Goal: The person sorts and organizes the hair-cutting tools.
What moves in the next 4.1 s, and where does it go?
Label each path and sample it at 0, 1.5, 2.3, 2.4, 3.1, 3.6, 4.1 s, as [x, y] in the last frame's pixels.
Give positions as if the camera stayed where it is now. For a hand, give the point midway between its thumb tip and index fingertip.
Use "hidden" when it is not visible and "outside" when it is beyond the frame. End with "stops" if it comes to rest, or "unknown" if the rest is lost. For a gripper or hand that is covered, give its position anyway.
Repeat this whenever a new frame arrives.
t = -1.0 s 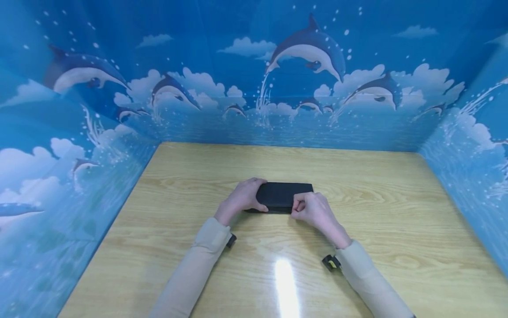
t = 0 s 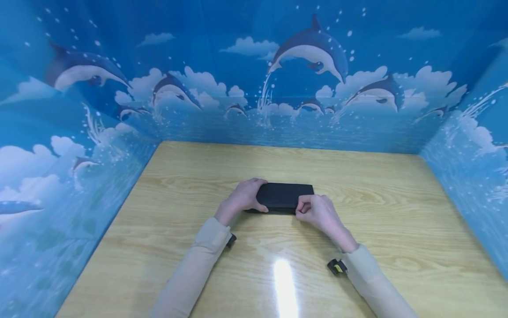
right hand: [299, 215] [304, 215] [305, 215] [305, 216] [307, 215] stops

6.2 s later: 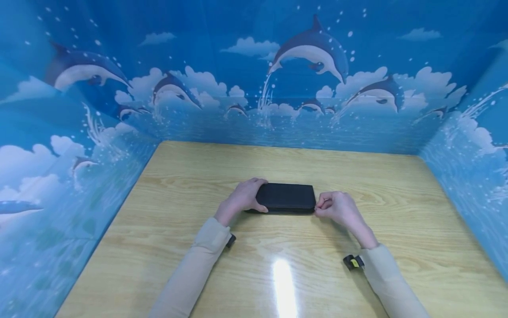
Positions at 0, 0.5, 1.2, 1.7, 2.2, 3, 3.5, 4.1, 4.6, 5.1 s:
right hand: [317, 213] [317, 213] [319, 210] [319, 208] [319, 205] [318, 202] [318, 201] [318, 199] stops

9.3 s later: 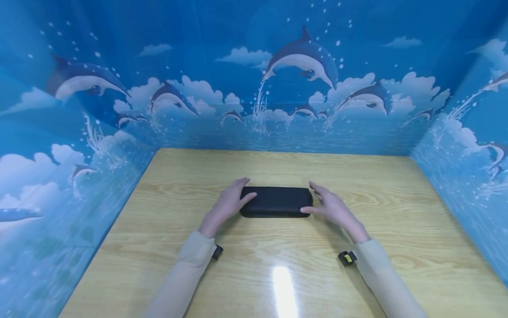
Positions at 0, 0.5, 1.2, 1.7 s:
left hand: [252, 188] [240, 194] [242, 194] [247, 193]

